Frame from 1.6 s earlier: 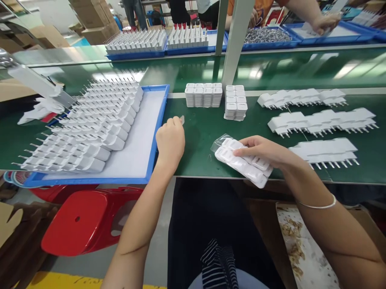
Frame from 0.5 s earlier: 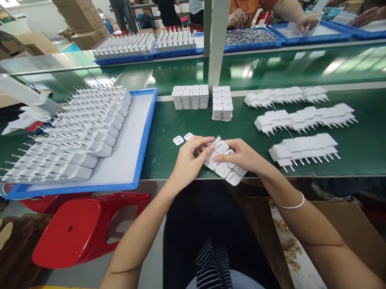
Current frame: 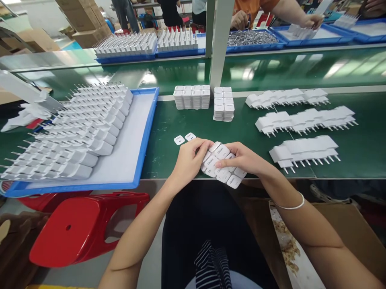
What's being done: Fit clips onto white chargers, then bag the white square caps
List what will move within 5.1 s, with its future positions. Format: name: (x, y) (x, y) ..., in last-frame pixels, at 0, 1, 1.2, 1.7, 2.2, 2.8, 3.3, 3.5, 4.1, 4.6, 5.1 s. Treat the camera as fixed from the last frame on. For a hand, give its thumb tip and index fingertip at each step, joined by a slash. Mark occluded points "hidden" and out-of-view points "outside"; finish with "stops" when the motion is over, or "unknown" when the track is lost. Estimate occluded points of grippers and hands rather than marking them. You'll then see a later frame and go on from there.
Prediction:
bunch of white square caps on clear film: (224, 165) (219, 172) (219, 172) (225, 176) (241, 182) (235, 176) (229, 178) (228, 179) (229, 185) (229, 183) (234, 181)
pair of white square caps: hidden (206, 151) (204, 151) (202, 149) (197, 146) (190, 142) (190, 142) (190, 142) (190, 142) hidden hidden
pair of white square caps: hidden hidden hidden hidden hidden hidden hidden hidden (219, 163) (198, 139) (188, 138)
left hand: (209, 143)/(217, 147) (206, 146)/(211, 151) (201, 142)/(205, 150) (199, 141)/(202, 148) (177, 136)/(181, 138) (217, 160)/(223, 152) (228, 168)/(230, 160) (224, 162)/(229, 167) (221, 158)/(226, 158) (193, 133)/(196, 136) (194, 139)/(189, 134)
right hand: (215, 167)/(214, 162) (213, 168)/(209, 163) (213, 168)/(210, 164) (218, 170)/(216, 168) (235, 178)/(233, 175) (223, 173)/(219, 167) (217, 177)/(221, 177) (218, 176)/(223, 180) (222, 181)/(221, 183) (228, 177)/(227, 181) (226, 174)/(225, 177)

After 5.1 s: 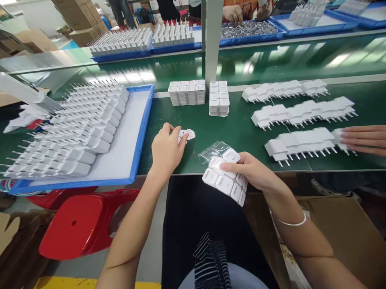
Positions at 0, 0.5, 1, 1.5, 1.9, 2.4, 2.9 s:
bunch of white square caps on clear film: (226, 176) (219, 178) (216, 184) (206, 211) (203, 220) stops
short clear film strip with white caps: hidden (217, 162) (204, 146) (196, 186) (202, 202) (207, 176) (203, 192)
left hand: (188, 135)/(183, 130) (218, 172)/(220, 155) (200, 135)/(204, 136) (194, 175)/(198, 177) (200, 192)/(212, 200) (204, 182)/(202, 184) (200, 186)/(204, 166)
right hand: (219, 168)/(218, 172) (211, 175)/(207, 170) (210, 160)/(217, 175) (185, 201)/(187, 200) (215, 188)/(200, 178) (200, 187)/(214, 187) (202, 204)/(201, 203)

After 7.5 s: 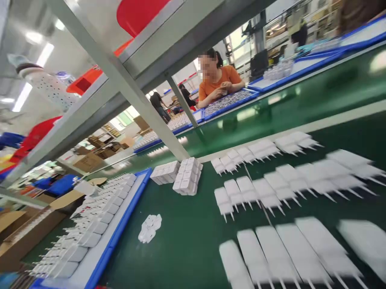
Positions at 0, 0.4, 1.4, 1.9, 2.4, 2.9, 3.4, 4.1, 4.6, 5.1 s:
bunch of white square caps on clear film: hidden outside outside (200, 247) (192, 253) (188, 257) stops
short clear film strip with white caps: hidden outside (195, 239) (190, 232) hidden hidden hidden hidden hidden hidden

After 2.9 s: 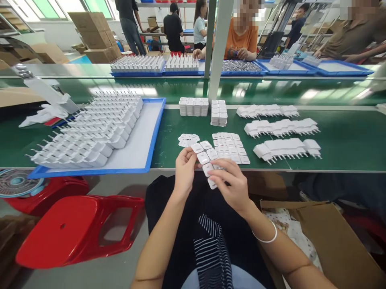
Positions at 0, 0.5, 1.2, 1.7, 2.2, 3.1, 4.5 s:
clear film strip of white caps: (207, 161) (198, 160) (200, 169) (202, 166) (233, 185) (205, 172) (203, 183)
pair of white square caps: hidden hidden hidden (197, 152) (210, 165) (191, 135) hidden
left hand: (203, 150)/(202, 148) (187, 150)/(195, 155) (201, 160)/(199, 172) (200, 150)/(198, 159) (208, 163)/(207, 173) (200, 157)/(201, 151) (204, 170)/(212, 169)
right hand: (208, 174)/(202, 173) (201, 166)/(199, 157) (194, 167)/(194, 169) (198, 167)/(196, 162) (230, 185)/(230, 186) (202, 178)/(200, 173) (198, 183)/(195, 183)

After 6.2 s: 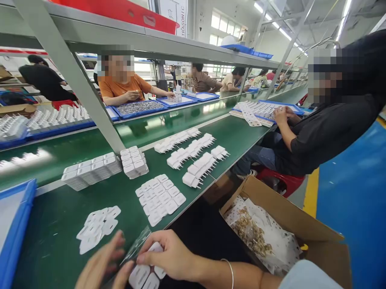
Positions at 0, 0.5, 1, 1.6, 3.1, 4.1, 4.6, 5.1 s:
clear film strip of white caps: (147, 265) (132, 274) outside outside outside (220, 274) hidden hidden
pair of white square caps: hidden hidden hidden outside (96, 244) hidden hidden hidden
pair of white square caps: hidden hidden hidden outside outside (113, 278) (109, 228) (102, 235)
right hand: (131, 274)/(138, 262) outside outside outside outside (203, 265)/(205, 267) (236, 225)/(237, 222) unknown

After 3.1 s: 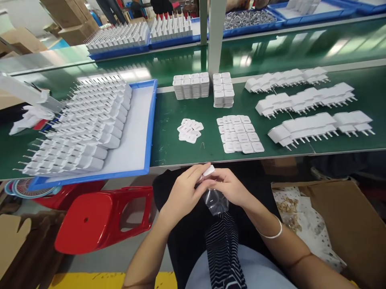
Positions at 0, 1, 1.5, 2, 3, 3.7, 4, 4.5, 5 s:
clear film strip of white caps: (214, 195) (268, 207) hidden hidden hidden hidden hidden hidden hidden
pair of white square caps: (207, 172) (198, 155) (192, 127) (190, 127) hidden hidden hidden hidden hidden
clear film strip of white caps: hidden hidden (241, 142) (242, 142) (219, 160) (243, 139) (227, 163) (225, 179) (229, 179)
left hand: (209, 178)/(212, 165) (198, 148)/(197, 161) (190, 125)/(182, 114) (252, 157)/(256, 147) (217, 169)/(217, 150) (230, 145)/(221, 116) (229, 168)/(232, 150) (218, 166)/(220, 174) (186, 140)/(190, 144)
right hand: (203, 183)/(200, 186) (254, 192)/(253, 195) (278, 193)/(280, 192) unknown

